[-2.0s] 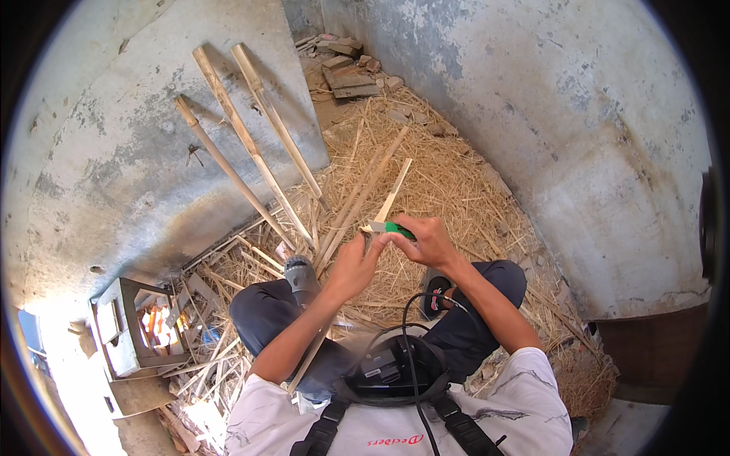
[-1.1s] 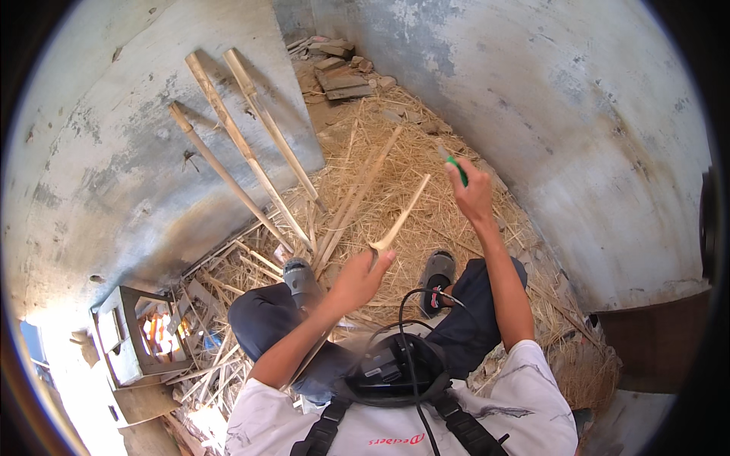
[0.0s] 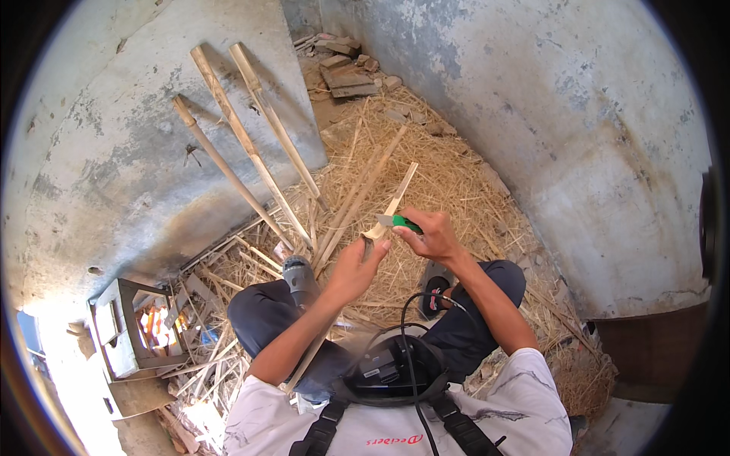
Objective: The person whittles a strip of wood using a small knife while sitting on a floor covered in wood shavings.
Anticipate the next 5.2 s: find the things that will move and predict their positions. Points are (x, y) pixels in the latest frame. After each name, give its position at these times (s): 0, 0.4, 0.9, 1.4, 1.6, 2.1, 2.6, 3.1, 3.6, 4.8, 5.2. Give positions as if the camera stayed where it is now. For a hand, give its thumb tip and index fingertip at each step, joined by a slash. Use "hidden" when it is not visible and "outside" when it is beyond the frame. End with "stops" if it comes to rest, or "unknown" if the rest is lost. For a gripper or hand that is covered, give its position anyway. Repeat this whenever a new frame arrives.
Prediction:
long flat bamboo strip: (367, 247) (366, 248) (363, 253) (362, 246) (363, 246) (360, 247) (361, 259) (373, 256) (323, 264) (280, 277) (318, 289)
green utility knife: (401, 222) (405, 221) (486, 166) (399, 224) (398, 224) (403, 216) (474, 166) (442, 193) (479, 186) (442, 199) (456, 205)
left hand: (388, 243)/(375, 257) (388, 243)/(375, 261) (384, 249)/(371, 273) (380, 236)/(370, 261) (382, 236)/(371, 260) (380, 239)/(365, 259) (379, 249)/(364, 267) (394, 257)/(374, 243) (334, 276)/(335, 278) (292, 300)/(295, 295) (332, 302)/(338, 288)
right hand: (394, 230)/(401, 218) (397, 228)/(403, 216) (473, 167)/(473, 168) (394, 233)/(398, 223) (393, 233)/(397, 223) (397, 224)/(402, 215) (461, 167)/(463, 175) (426, 184)/(422, 189) (458, 194)/(457, 192) (441, 208)/(448, 208) (458, 207)/(462, 206)

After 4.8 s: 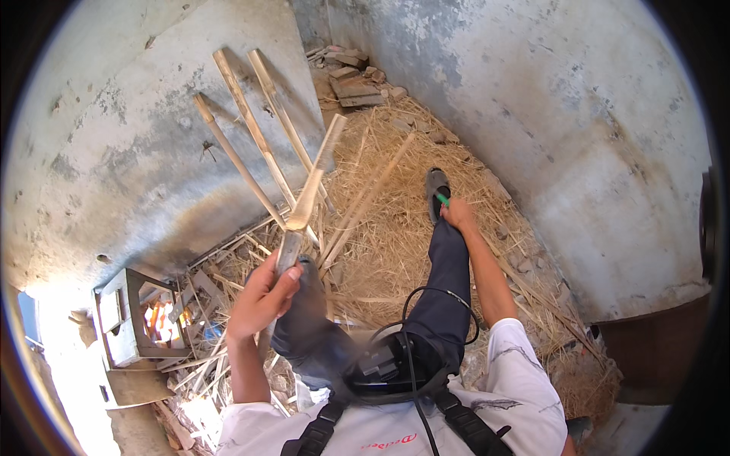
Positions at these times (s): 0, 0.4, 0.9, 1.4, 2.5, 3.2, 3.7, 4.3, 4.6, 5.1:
long flat bamboo strip: (287, 251) (323, 266) (392, 265) (386, 274) (418, 244) (402, 231) (405, 228) (412, 241) (417, 251) (408, 235)
green utility knife: (444, 201) (457, 205) (456, 236) (452, 222) (541, 210) (530, 214) (526, 216) (526, 220) (526, 222) (519, 228)
left hand: (298, 271)/(300, 269) (334, 278)/(341, 268) (400, 273)/(398, 271) (392, 285)/(388, 273) (306, 305)/(287, 289) (259, 262)/(251, 252) (252, 262)/(254, 261) (248, 260)/(262, 277) (260, 264)/(276, 284) (288, 262)/(285, 245)
right hand: (442, 209)/(450, 209) (459, 207)/(463, 206) (431, 237)/(424, 227) (430, 219)/(428, 231) (548, 181)/(539, 181) (538, 191)/(529, 190) (537, 195)/(526, 192) (540, 202)/(531, 198) (540, 204)/(531, 201) (538, 210)/(528, 207)

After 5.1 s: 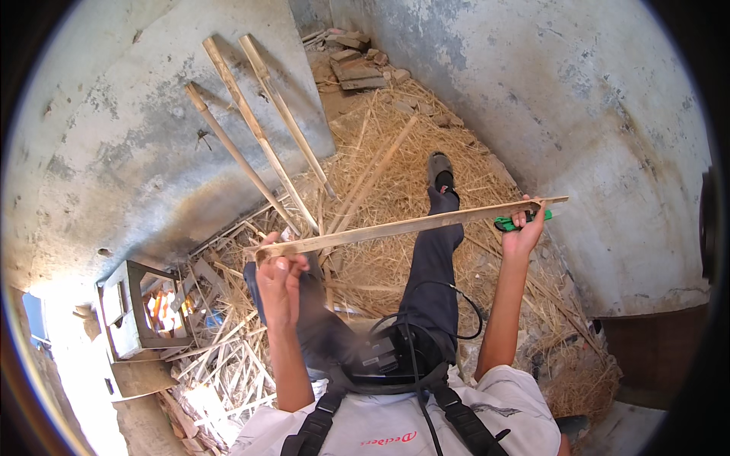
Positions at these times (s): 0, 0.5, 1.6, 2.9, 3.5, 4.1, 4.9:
long flat bamboo strip: (406, 226) (300, 207) (353, 270) (384, 242) (411, 167) (427, 149) (430, 153)
green utility knife: (525, 220) (496, 220) (444, 219) (516, 184) (542, 194) (409, 263) (393, 276)
left hand: (280, 254)/(278, 235) (168, 252)/(179, 229) (373, 263)/(369, 250) (279, 344)/(262, 294) (326, 290)/(322, 287) (366, 281)/(369, 256) (382, 283)/(374, 264)
right hand: (545, 201)/(535, 198) (499, 195)/(481, 196) (418, 233)/(416, 206) (516, 167)/(502, 157) (556, 172)/(537, 164) (403, 276)/(410, 251) (389, 288)/(397, 267)

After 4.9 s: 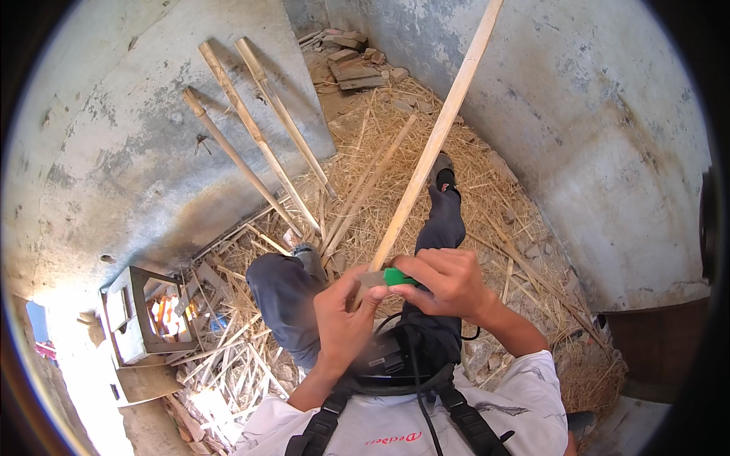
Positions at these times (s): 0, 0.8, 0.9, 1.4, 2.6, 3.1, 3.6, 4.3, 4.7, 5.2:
long flat bamboo strip: (430, 152) (451, 151) (452, 151) (418, 148) (452, 152) (457, 153) (451, 164) (453, 187) (442, 195) (402, 195)
green utility knife: (396, 277) (395, 272) (395, 272) (429, 254) (398, 280) (399, 280) (469, 208) (452, 227) (475, 198) (524, 164)
left hand: (385, 284)/(376, 265) (378, 280)/(369, 257) (379, 280)/(370, 257) (371, 282)/(354, 256) (383, 289)/(358, 274) (383, 291)/(360, 277) (373, 297)/(357, 292) (352, 303)/(338, 304) (341, 312)/(331, 314) (324, 312)/(321, 318)
right hand: (392, 289)/(400, 268) (392, 280)/(404, 262) (394, 277)/(407, 259) (419, 261)/(428, 242) (392, 288)/(406, 271) (394, 286)/(407, 271) (459, 210)/(468, 198) (439, 234)/(453, 219) (467, 198)/(475, 187) (519, 161)/(524, 161)

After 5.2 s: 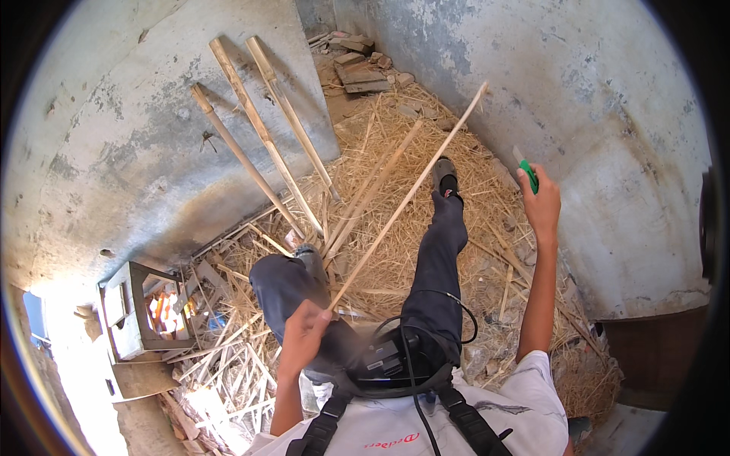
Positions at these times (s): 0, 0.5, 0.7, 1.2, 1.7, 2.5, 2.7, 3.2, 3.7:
long flat bamboo strip: (407, 199) (442, 150) (448, 153) (455, 147) (467, 144) (471, 148) (471, 151) (453, 174) (427, 186)
green utility knife: (527, 172) (423, 266) (408, 272) (404, 274) (408, 271) (416, 270) (418, 268) (457, 227) (518, 189)
left hand: (327, 314)/(324, 320) (391, 290)/(387, 279) (397, 288)/(388, 279) (381, 281)/(378, 263) (381, 279)/(378, 258) (376, 288)/(373, 267) (375, 290)/(374, 269) (363, 307)/(363, 287) (343, 312)/(341, 295)
right hand: (522, 169)/(527, 169) (418, 277)/(426, 255) (406, 284)/(412, 263) (401, 286)/(411, 265) (404, 280)/(416, 261) (408, 277)/(421, 258) (412, 274)/(424, 256) (452, 226)/(465, 213) (501, 191)/(493, 184)

